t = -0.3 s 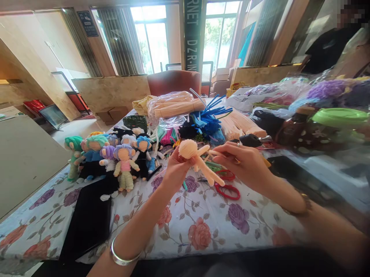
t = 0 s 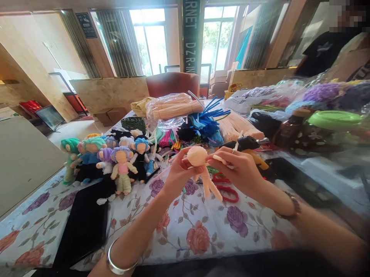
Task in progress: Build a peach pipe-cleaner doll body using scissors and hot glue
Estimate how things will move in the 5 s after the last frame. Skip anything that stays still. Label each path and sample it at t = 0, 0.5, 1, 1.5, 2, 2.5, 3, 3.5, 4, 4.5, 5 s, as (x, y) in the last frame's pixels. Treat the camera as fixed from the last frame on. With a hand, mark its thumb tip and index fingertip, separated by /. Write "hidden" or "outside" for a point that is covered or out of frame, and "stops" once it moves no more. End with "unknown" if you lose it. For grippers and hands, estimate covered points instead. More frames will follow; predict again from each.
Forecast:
single peach pipe cleaner: (231, 154) (231, 155) (230, 154) (228, 144) (233, 146) (232, 147) (234, 150) hidden hidden hidden hidden
left hand: (205, 168)/(197, 151) (204, 165)/(196, 152) (202, 164)/(197, 149) (200, 161)/(195, 145) (204, 163)/(195, 146) (204, 167)/(198, 153) (198, 163)/(193, 163) (202, 159)/(202, 157) (201, 158)/(202, 158) (203, 159)/(205, 161) (206, 163)/(211, 160)
right hand: (210, 161)/(208, 162) (210, 163)/(206, 165) (210, 161)/(209, 164) (224, 147)/(213, 147) (208, 160)/(208, 162) (206, 169)/(202, 161) (213, 166)/(212, 171) (213, 168)/(207, 162) (211, 158)/(209, 159) (207, 167)/(211, 162) (209, 167)/(214, 162)

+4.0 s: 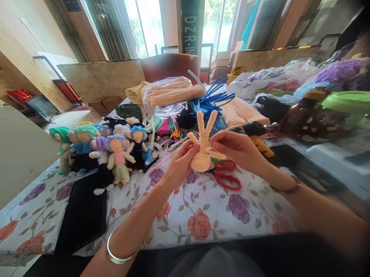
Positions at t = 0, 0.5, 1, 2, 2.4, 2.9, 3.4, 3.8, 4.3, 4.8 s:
peach pipe-cleaner doll body: (203, 149) (203, 154) (205, 152) (203, 151) (199, 149) (202, 149) (191, 142) (188, 143) (191, 140) (203, 137)
red-handled scissors: (223, 173) (223, 173) (223, 173) (223, 173) (223, 173) (223, 173) (222, 175) (226, 164) (211, 153) (215, 148)
single peach pipe cleaner: hidden hidden hidden (245, 126) (226, 136) (227, 129) stops
left hand: (202, 145)/(203, 146) (204, 147)/(206, 149) (207, 151)/(212, 147) (209, 165)/(210, 148) (200, 161)/(208, 145) (202, 158)/(204, 144) (194, 143)/(189, 140) (194, 145)/(185, 141) (190, 143)/(185, 139) (210, 164)/(201, 136)
right hand: (213, 145)/(211, 147) (209, 155)/(213, 150) (210, 155)/(216, 149) (211, 151)/(218, 151) (219, 138)/(221, 138) (214, 144)/(215, 147) (224, 174)/(227, 175) (221, 168)/(226, 167) (203, 150)/(201, 160) (206, 145)/(210, 143)

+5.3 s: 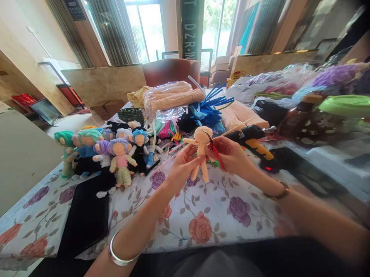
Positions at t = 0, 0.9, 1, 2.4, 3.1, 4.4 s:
peach pipe-cleaner doll body: (201, 148) (188, 143) (188, 143) (187, 144) stops
red-handled scissors: (214, 150) (210, 166) (210, 166) (209, 168) (206, 169) (205, 167)
left hand: (208, 155)/(205, 145) (202, 154)/(178, 131) (203, 154)/(176, 129) (204, 154)/(177, 129) (203, 154)/(177, 134) (182, 138)/(175, 140)
right hand: (206, 154)/(209, 147) (202, 159)/(206, 175) (201, 160)/(206, 174) (203, 158)/(206, 174) (201, 159)/(206, 178) (199, 164)/(206, 179)

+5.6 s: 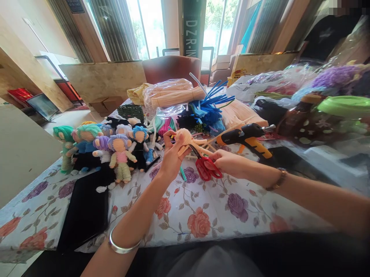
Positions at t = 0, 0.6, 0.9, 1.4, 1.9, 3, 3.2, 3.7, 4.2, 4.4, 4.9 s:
red-handled scissors: (204, 164) (204, 164) (207, 164) (210, 164) (210, 165) (213, 164) (213, 164) (213, 164) (215, 165) (216, 164) (218, 164)
left hand: (185, 134)/(176, 136) (182, 134)/(174, 136) (184, 134)/(176, 136) (185, 135)/(177, 136) (186, 135)/(179, 135) (187, 135)/(180, 135) (187, 134)/(180, 135) (186, 134)/(179, 136) (188, 136)/(182, 133) stops
right hand: (205, 170)/(214, 173) (199, 160)/(203, 171) (202, 157)/(211, 173) (205, 154)/(210, 171) (200, 159)/(211, 175) (202, 159)/(215, 176) (203, 160)/(215, 177) (205, 158)/(216, 177) (206, 156)/(216, 174) (208, 155)/(217, 173) (210, 154)/(218, 173)

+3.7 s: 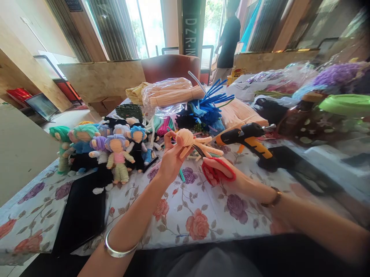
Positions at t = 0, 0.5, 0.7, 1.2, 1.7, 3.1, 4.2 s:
peach pipe-cleaner doll body: (190, 141) (191, 141) (191, 141) (193, 142) (192, 143) (178, 143) (183, 146)
red-handled scissors: (212, 165) (213, 166) (215, 165) (217, 165) (216, 165) (223, 164) (211, 174)
left hand: (184, 135)/(177, 136) (186, 136)/(180, 133) (188, 136)/(181, 132) (189, 136)/(182, 133) (189, 137)/(180, 138) (169, 130)/(166, 136) (183, 135)/(175, 137)
right hand: (203, 159)/(215, 178) (204, 157)/(215, 175) (206, 155)/(216, 174) (209, 154)/(217, 174) (210, 152)/(217, 173) (212, 169)/(223, 171) (187, 145)/(189, 148)

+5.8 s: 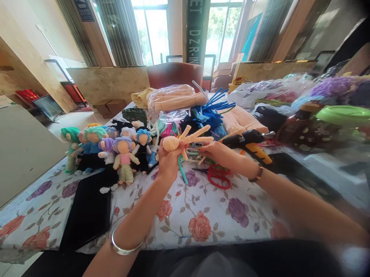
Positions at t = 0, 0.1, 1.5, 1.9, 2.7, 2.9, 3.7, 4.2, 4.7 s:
peach pipe-cleaner doll body: (180, 142) (180, 141) (199, 149) (195, 149) (195, 149) (198, 148) (203, 151) stops
single peach pipe cleaner: hidden (227, 136) (222, 139) (219, 137) (241, 136) (233, 134) (234, 133) (233, 141) (233, 134)
left hand: (188, 144)/(175, 141) (188, 145)/(173, 141) (198, 153)/(199, 145) (194, 151)/(197, 145) (194, 151)/(198, 146) (197, 149)/(200, 144) (203, 150)/(206, 145) (202, 148)/(204, 143) (207, 153)/(204, 148)

